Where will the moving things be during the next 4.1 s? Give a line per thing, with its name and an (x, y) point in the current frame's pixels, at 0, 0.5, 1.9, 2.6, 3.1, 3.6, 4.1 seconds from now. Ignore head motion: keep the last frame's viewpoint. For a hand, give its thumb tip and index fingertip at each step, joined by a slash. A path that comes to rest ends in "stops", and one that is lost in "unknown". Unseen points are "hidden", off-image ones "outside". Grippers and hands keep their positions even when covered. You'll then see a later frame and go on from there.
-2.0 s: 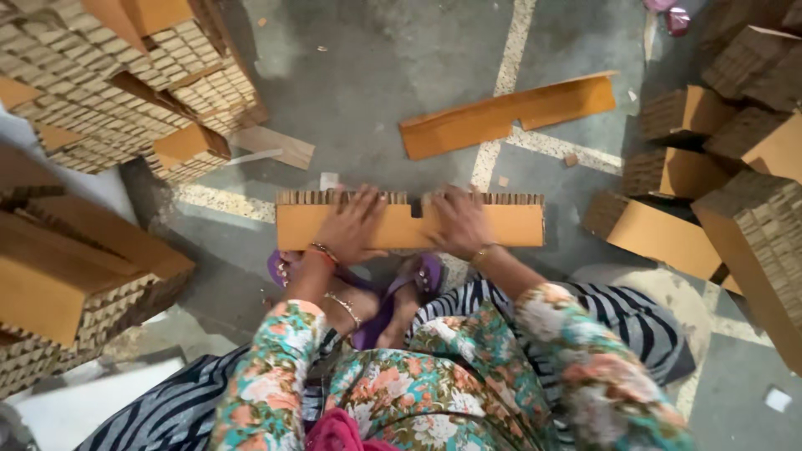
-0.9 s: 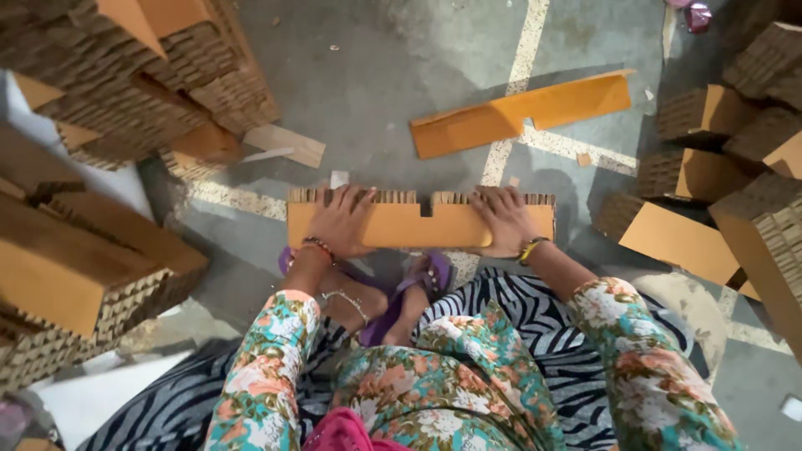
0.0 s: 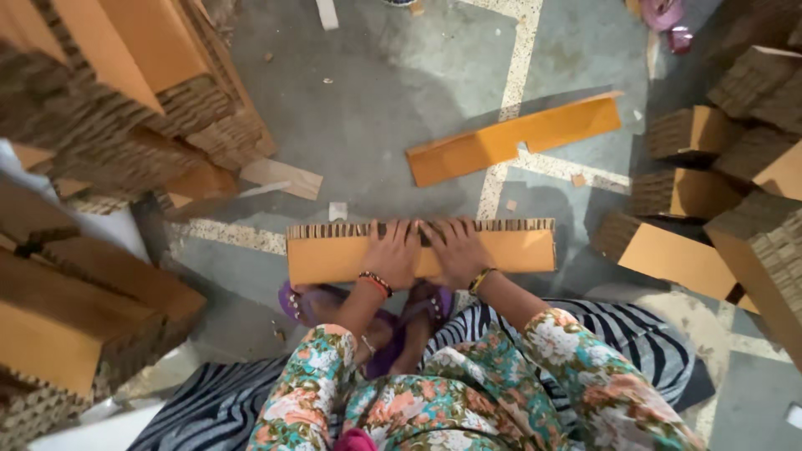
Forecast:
left hand: (413, 264)/(411, 220) (321, 278)/(312, 218) (338, 260)/(342, 218) (340, 263)/(345, 218) (343, 274)/(344, 227) stops
right hand: (423, 281)/(424, 219) (487, 275)/(488, 218) (493, 262)/(487, 216) (492, 263)/(477, 214) (492, 275)/(481, 224) (486, 276)/(475, 225) (485, 272)/(475, 218)

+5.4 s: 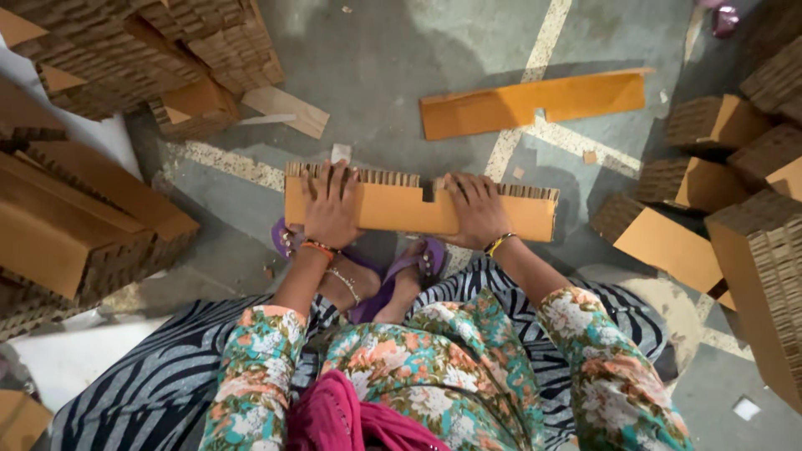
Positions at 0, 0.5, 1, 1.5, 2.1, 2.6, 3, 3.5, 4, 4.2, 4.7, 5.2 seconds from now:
left hand: (369, 224)/(353, 171) (361, 216)/(354, 170) (366, 221)/(354, 168) (446, 194)/(449, 186) (450, 192)/(446, 186) (450, 210)/(447, 193) (428, 230)/(431, 164) (427, 222)/(426, 186) (430, 232)/(423, 227) (427, 246)/(425, 235) (420, 250)/(415, 243) (419, 241)/(410, 241)
right hand: (436, 238)/(452, 176) (438, 240)/(453, 179) (435, 238)/(449, 176) (438, 242)/(454, 186) (436, 239)/(452, 186) (439, 242)/(451, 186) (426, 233)/(438, 179) (422, 241)/(431, 194) (427, 253)/(434, 220) (423, 257)/(427, 229) (423, 257)/(426, 239) (421, 248)/(418, 229)

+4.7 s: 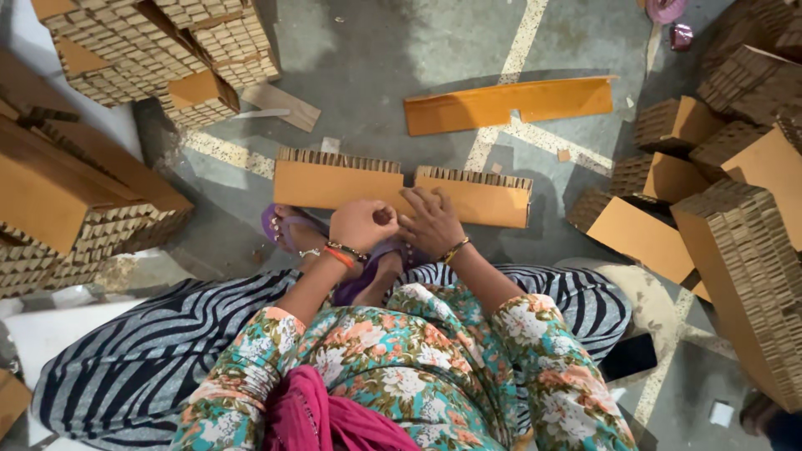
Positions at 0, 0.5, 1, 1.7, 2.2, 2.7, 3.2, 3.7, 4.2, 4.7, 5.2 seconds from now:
left hand: (396, 222)/(392, 216) (396, 215)/(389, 216) (396, 212)/(388, 214) (383, 199)/(379, 201) (404, 170)/(392, 154) (398, 165)/(389, 159) (278, 136)/(278, 134) (280, 132)/(283, 139) (350, 159)/(348, 153) (389, 172)/(385, 156) (361, 165)/(360, 160)
right hand: (401, 233)/(405, 216) (400, 225)/(397, 206) (403, 224)/(396, 201) (405, 220)/(408, 180) (403, 175)/(417, 162) (407, 174)/(418, 169) (533, 179)/(534, 188) (532, 168)/(531, 180) (388, 155)/(405, 144) (377, 150)/(390, 139) (397, 164)/(409, 146)

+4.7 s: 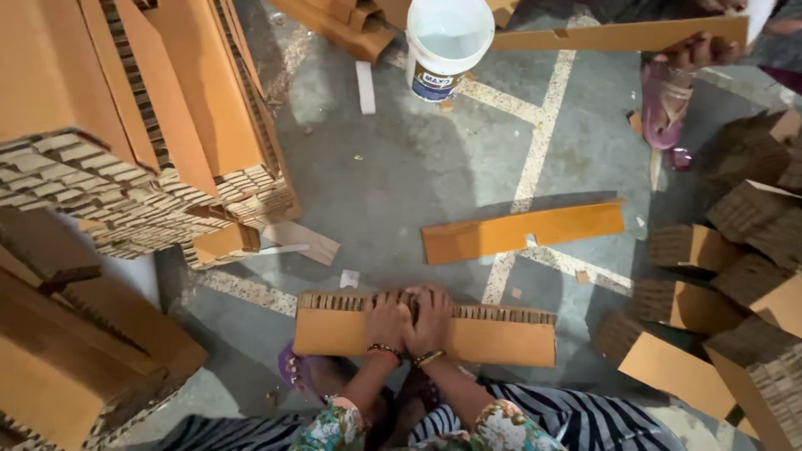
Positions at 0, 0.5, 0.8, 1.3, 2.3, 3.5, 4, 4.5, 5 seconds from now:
left hand: (409, 312)/(404, 294) (381, 306)/(378, 297) (323, 285)/(311, 289) (327, 282)/(317, 291) (412, 298)/(405, 292) (302, 268)/(301, 273) (326, 272)/(316, 270) (420, 302)/(410, 293) (420, 326)/(412, 287)
right hand: (401, 306)/(413, 290) (420, 314)/(432, 294) (583, 290)/(572, 302) (565, 289)/(551, 298) (416, 287)/(426, 288) (532, 287)/(541, 291) (524, 289)/(533, 287) (419, 292)/(426, 283) (445, 279)/(437, 279)

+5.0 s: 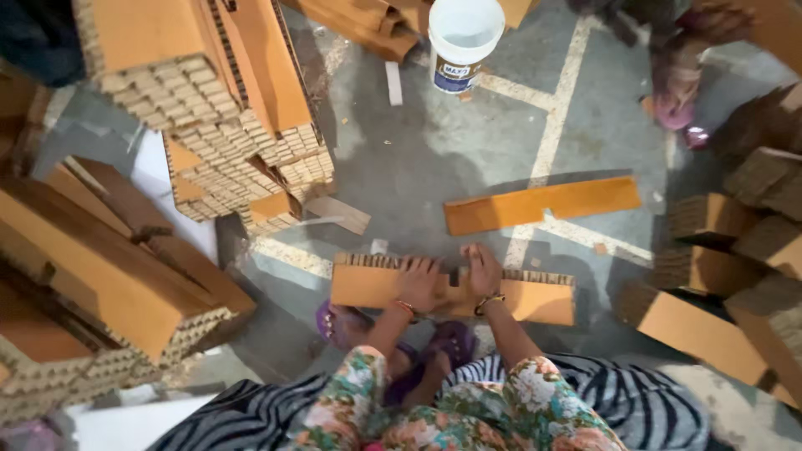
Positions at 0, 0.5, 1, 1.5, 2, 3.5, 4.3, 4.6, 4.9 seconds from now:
notched honeycomb cardboard block with orange cover: (452, 289) (430, 331) outside outside (11, 363) outside outside outside outside
left hand: (448, 291)/(440, 257) (422, 321)/(444, 307) (249, 397)/(173, 395) outside (222, 254)/(159, 224) (92, 320)/outside (73, 398)/outside (92, 347)/(19, 348) (95, 328)/(57, 312)
right hand: (470, 250)/(463, 252) (581, 320)/(575, 297) (587, 284)/(574, 281) (577, 294)/(568, 289) (629, 312)/(571, 272) (544, 275)/(524, 272) (521, 274)/(506, 270) (517, 278)/(502, 277) (533, 282)/(519, 280)

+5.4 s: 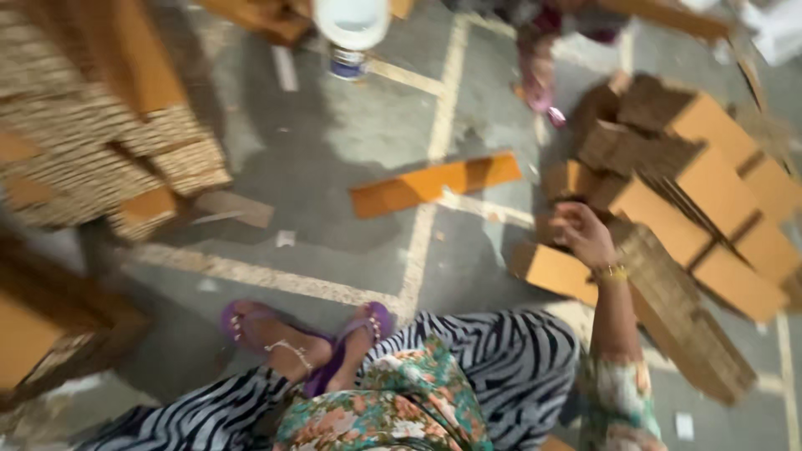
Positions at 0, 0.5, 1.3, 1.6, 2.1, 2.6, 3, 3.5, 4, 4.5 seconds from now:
honeycomb cardboard block with orange face: (566, 276) (606, 282) (454, 219) (337, 254) (339, 258) (337, 254) stops
folded orange cardboard strip with notch: (436, 185) (436, 185) (436, 185) (436, 185) (435, 181) (440, 183) (358, 204) (342, 226) (337, 245) (350, 240)
left hand: (136, 295)/(108, 280) (210, 296)/(199, 299) (235, 260)/(219, 240) (235, 266)/(210, 242) (256, 276)/(215, 240) (264, 280)/(227, 244) (264, 242)/(247, 235) (303, 266)/(289, 239) (295, 304)/(314, 292) (309, 302)/(317, 289)
right hand: (553, 228)/(555, 214) (533, 261)/(529, 233) (563, 277)/(622, 183) (463, 294)/(457, 260) (394, 208)/(393, 178) (387, 193)/(377, 174) (333, 235)/(338, 184) (304, 282)/(312, 255) (340, 280)/(326, 250) (330, 265)/(324, 254)

